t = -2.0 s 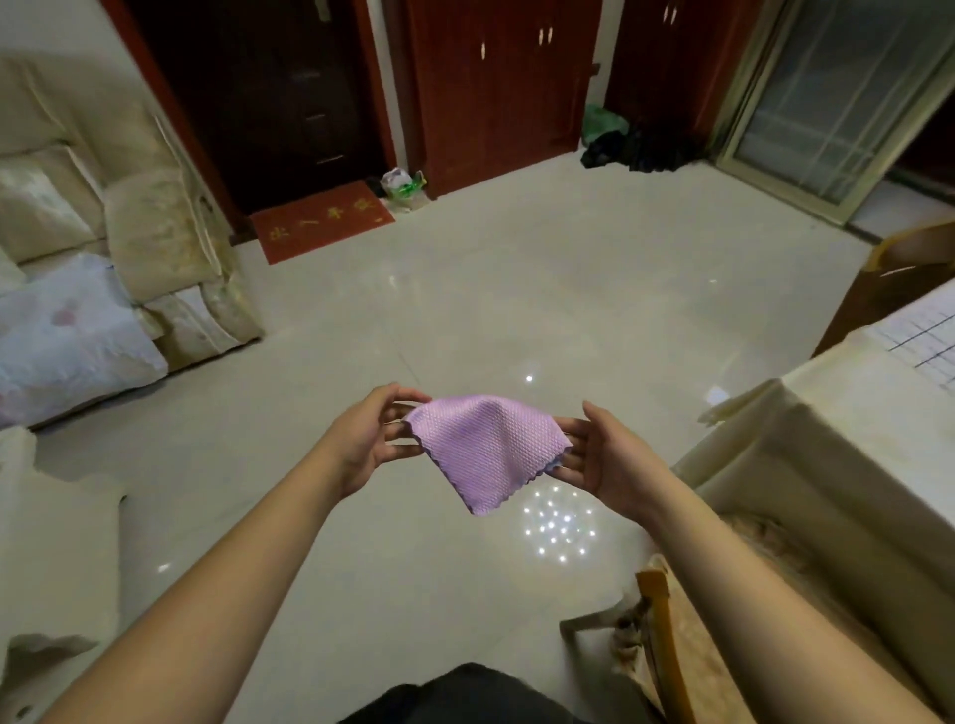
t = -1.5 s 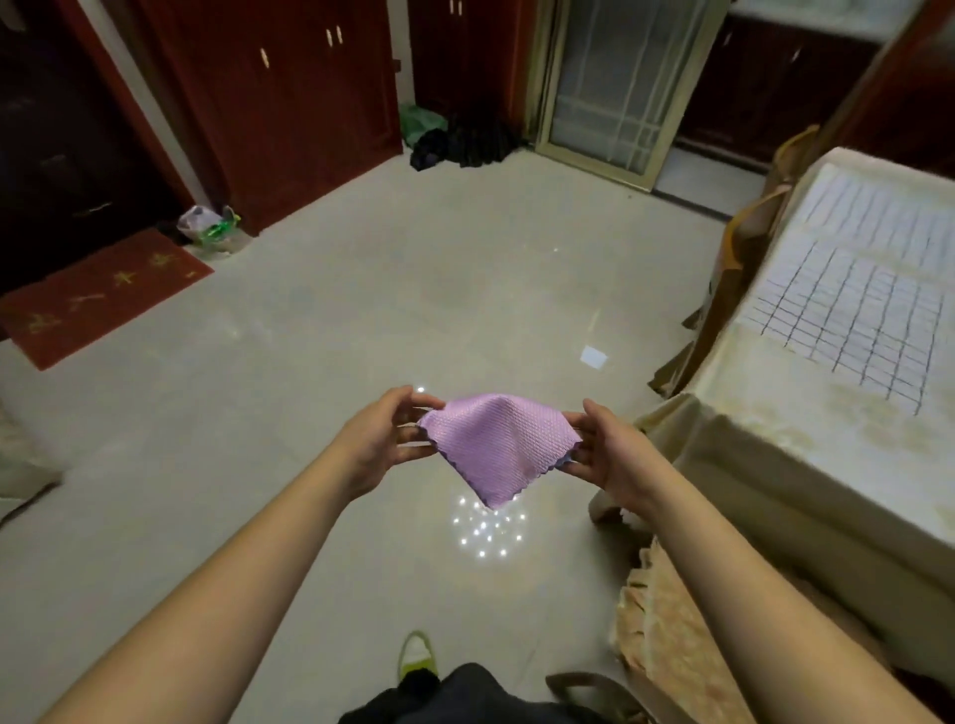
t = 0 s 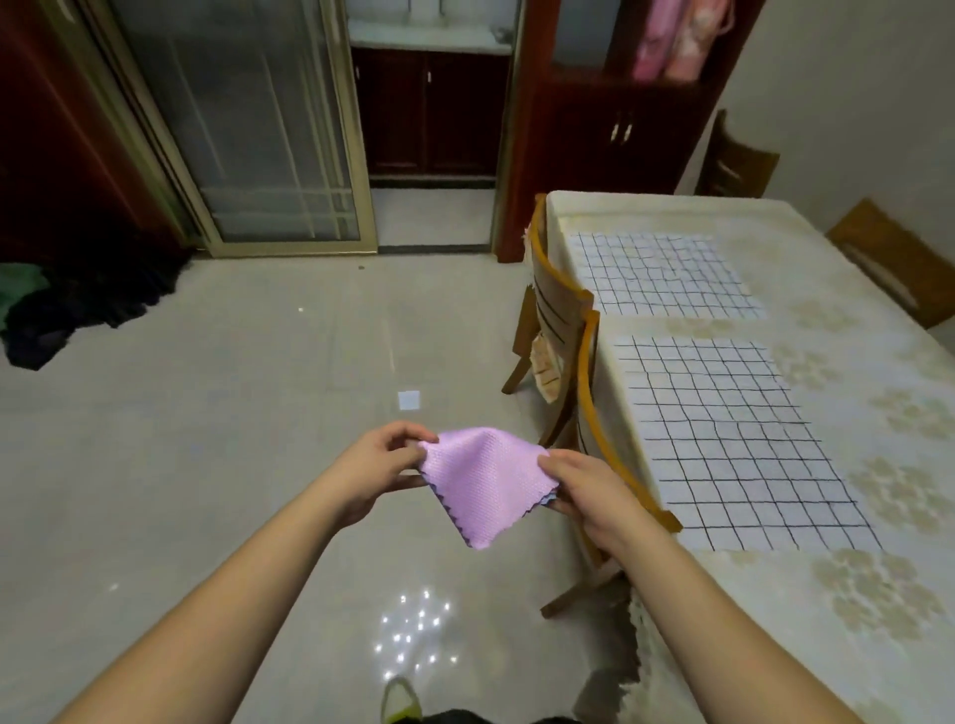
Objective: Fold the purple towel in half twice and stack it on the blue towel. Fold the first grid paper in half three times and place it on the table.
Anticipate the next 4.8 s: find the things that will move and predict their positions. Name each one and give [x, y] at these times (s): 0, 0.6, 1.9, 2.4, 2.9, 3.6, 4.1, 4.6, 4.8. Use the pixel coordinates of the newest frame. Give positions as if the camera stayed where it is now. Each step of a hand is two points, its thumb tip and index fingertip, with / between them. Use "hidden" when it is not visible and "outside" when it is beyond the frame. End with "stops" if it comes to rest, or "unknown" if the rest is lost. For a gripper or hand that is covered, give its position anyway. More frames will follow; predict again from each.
folded purple and blue towel stack: [486, 479] [510, 320] [537, 174] [568, 187] [583, 203] stops
left hand: [423, 456]/[435, 445] [470, 293]/[478, 284] [512, 160]/[527, 154] [548, 173]/[561, 175] [563, 193]/[571, 194] [569, 194]/[575, 193] [584, 210]/[589, 212] [619, 221]/[624, 222] [630, 227]/[636, 229]
right hand: [539, 462]/[529, 462] [557, 315]/[549, 314] [564, 179]/[563, 172] [594, 194]/[592, 189] [608, 204]/[616, 209] [609, 213]/[617, 215] [605, 223]/[608, 229] [648, 261]/[654, 268] [668, 275]/[672, 282]

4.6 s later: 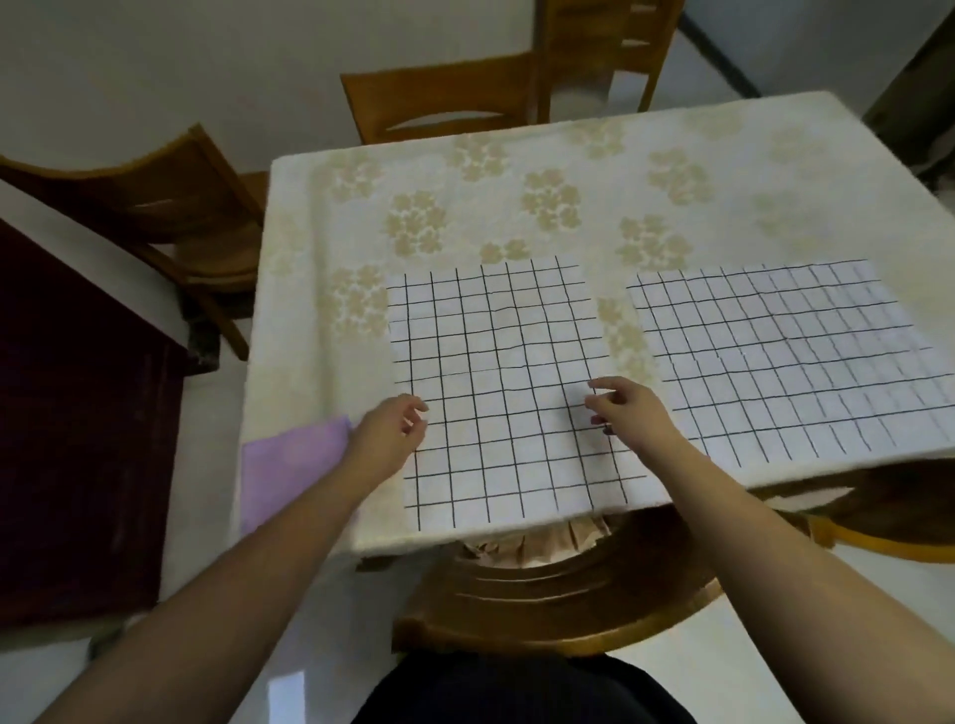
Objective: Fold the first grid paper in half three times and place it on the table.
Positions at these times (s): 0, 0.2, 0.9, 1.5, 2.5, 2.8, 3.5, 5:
white grid paper: [507, 385] [507, 385] [507, 377] [506, 378] [509, 373] [507, 365] [512, 372] [504, 391]
left hand: [421, 424]/[426, 415] [438, 406]/[437, 395] [412, 385]/[392, 372] [406, 390]/[390, 380] [412, 371]/[395, 365] [401, 366]/[394, 347] [398, 338]/[396, 333] [420, 409]/[415, 417]
right hand: [587, 398]/[588, 390] [605, 370]/[601, 365] [610, 353]/[623, 335] [605, 349]/[619, 331] [609, 353]/[602, 343] [618, 350]/[614, 343] [627, 332]/[633, 334] [580, 472]/[572, 470]

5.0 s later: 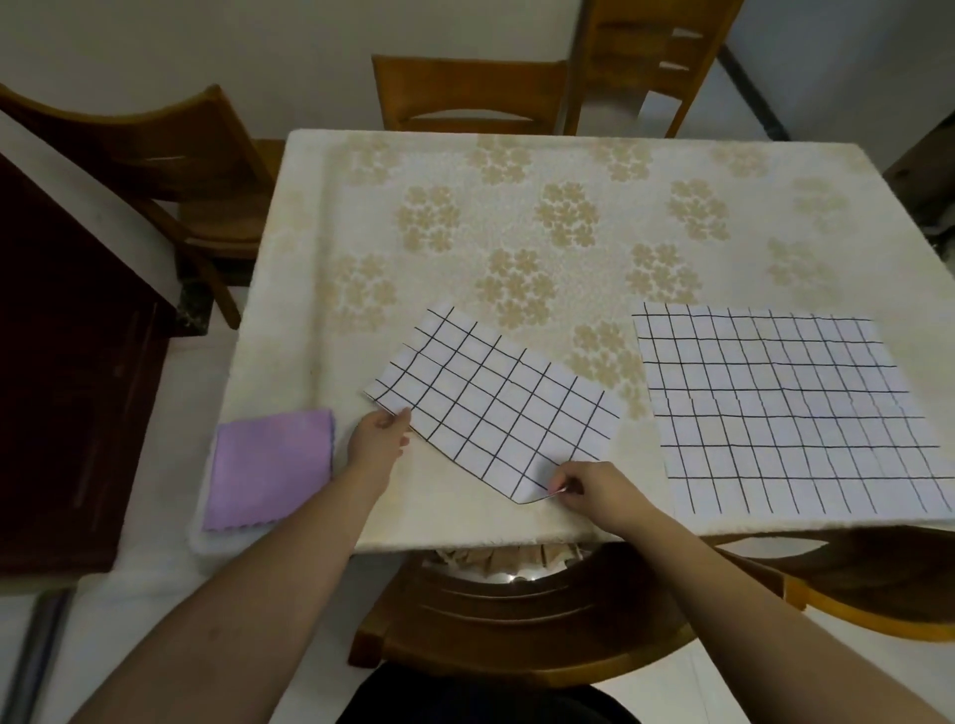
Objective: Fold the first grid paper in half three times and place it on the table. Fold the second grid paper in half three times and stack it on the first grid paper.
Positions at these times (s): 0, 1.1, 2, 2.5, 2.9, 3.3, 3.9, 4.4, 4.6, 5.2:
white grid paper: [495, 405] [536, 415] [540, 427] [540, 443] [534, 461] [532, 470] [535, 417] stops
left hand: [408, 412]/[402, 419] [534, 465]/[534, 441] [496, 402]/[487, 396] [501, 413]/[511, 406] [469, 427]/[496, 437] [488, 450]/[502, 448] [502, 445]/[502, 438] [569, 476]/[576, 440] [613, 485]/[616, 444] [765, 504]/[758, 454]
right hand: [562, 498]/[554, 495] [592, 460]/[578, 461] [579, 446]/[566, 434] [591, 451]/[577, 441] [635, 461]/[618, 448] [603, 468]/[584, 458] [615, 487]/[610, 459] [621, 497]/[638, 463] [671, 500]/[692, 463] [874, 554]/[884, 506]

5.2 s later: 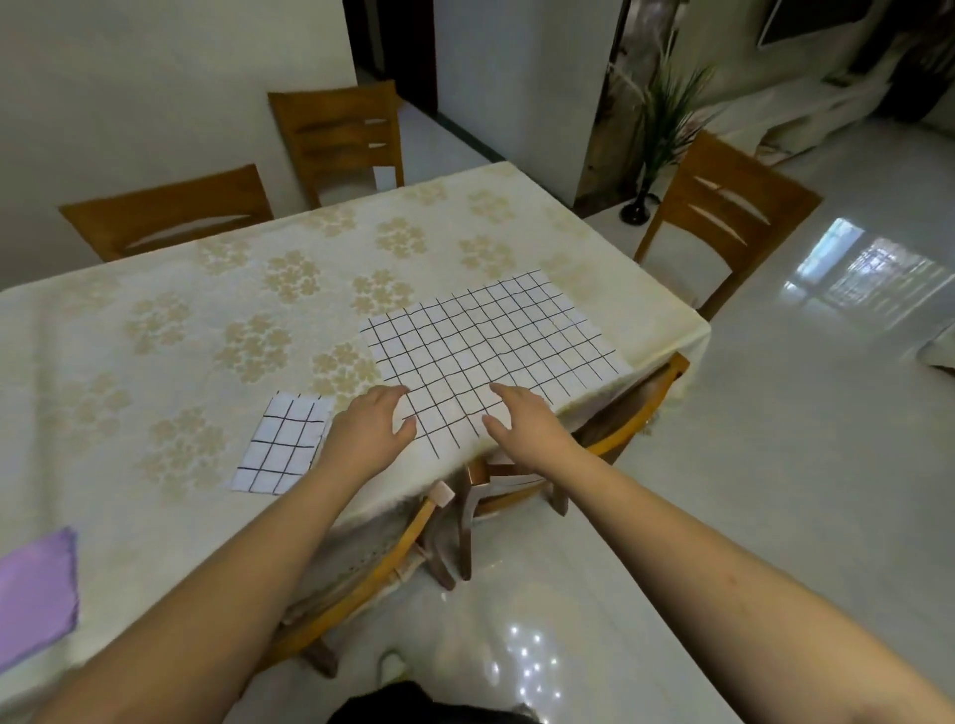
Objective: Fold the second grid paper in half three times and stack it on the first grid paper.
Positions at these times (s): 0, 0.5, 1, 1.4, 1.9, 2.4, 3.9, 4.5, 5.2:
white grid paper: [489, 355] [489, 355] [489, 355] [490, 354] [495, 354] [493, 352] [477, 337] [465, 267] [468, 359]
left hand: [412, 415]/[405, 383] [399, 385]/[408, 376] [404, 387]/[406, 380] [401, 380]/[384, 386] [404, 368]/[386, 384] [399, 365]/[376, 364] [358, 341]/[359, 340] [338, 268]/[340, 264] [376, 411]/[360, 408]
right hand: [484, 413]/[493, 380] [497, 377]/[494, 361] [520, 360]/[515, 356] [562, 324]/[559, 317] [572, 313]/[582, 309] [570, 317]/[579, 318] [570, 279]/[570, 279] [579, 226]/[575, 229] [561, 338]/[560, 338]

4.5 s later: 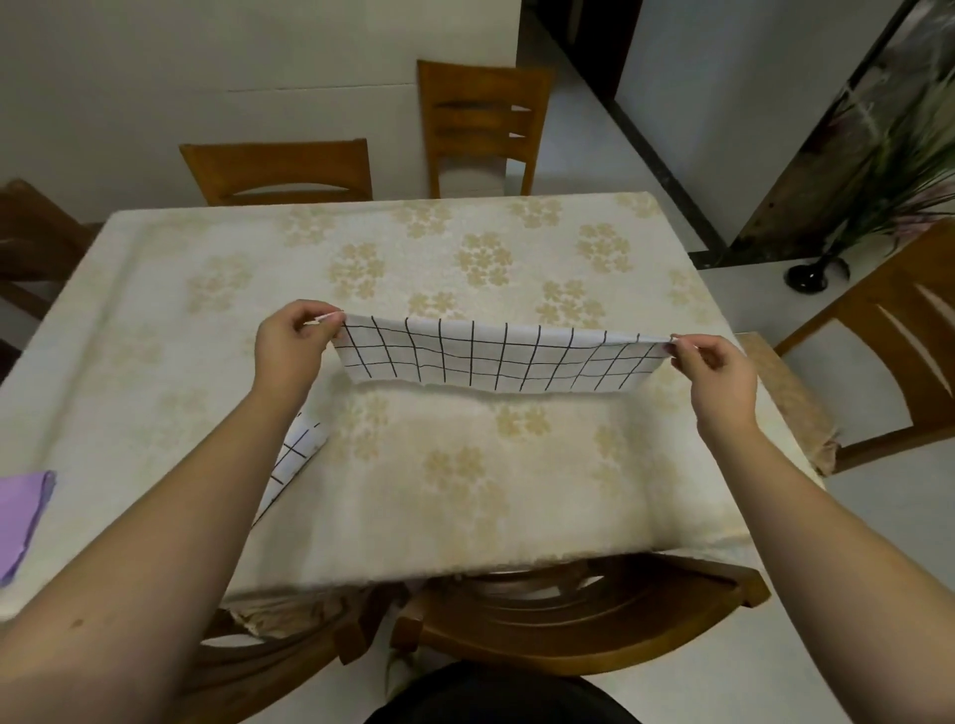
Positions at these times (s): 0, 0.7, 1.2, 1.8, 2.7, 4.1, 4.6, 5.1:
white grid paper: [500, 355] [486, 443] [495, 443] [547, 431] [544, 429] [570, 441] [574, 440] [537, 403]
left hand: [341, 318]/[343, 316] [357, 472]/[345, 458] [374, 461]/[382, 446] [502, 424]/[514, 407] [498, 465]/[484, 440] [523, 449]/[510, 417] [521, 442]/[510, 438] [476, 384]/[465, 375]
right hand: [679, 344]/[674, 344] [609, 462]/[611, 457] [486, 512]/[481, 474] [485, 488]/[512, 443] [577, 433]/[575, 416] [631, 467]/[652, 452] [615, 487]/[597, 434] [595, 433]/[575, 415]

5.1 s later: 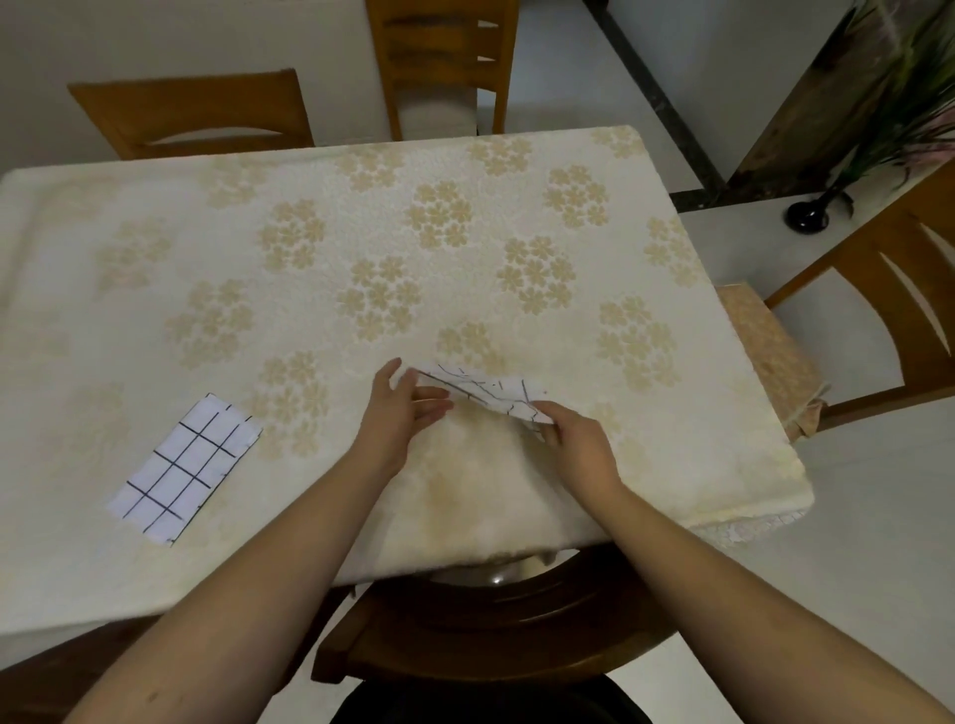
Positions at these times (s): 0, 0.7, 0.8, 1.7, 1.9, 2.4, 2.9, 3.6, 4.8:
white grid paper: [185, 467] [185, 467] [185, 467] [185, 467] [185, 467] [185, 467] [185, 467] [176, 454] [379, 489]
white grid paper: [485, 393] [457, 433] [449, 434] [411, 444] [420, 457] [406, 480] [389, 485] [360, 482] [419, 503]
left hand: [413, 374]/[404, 362] [404, 432]/[416, 411] [391, 421]/[406, 404] [358, 426]/[363, 406] [355, 433]/[353, 404] [370, 488]/[366, 499] [273, 458]/[273, 451] [189, 471]/[190, 464] [340, 486]/[338, 444]
right hand: [549, 425]/[527, 404] [515, 419]/[502, 413] [512, 420]/[498, 415] [469, 442]/[469, 433] [465, 447]/[473, 451] [440, 427]/[442, 430] [424, 492]/[436, 491] [392, 489]/[406, 493] [415, 482]/[408, 488]

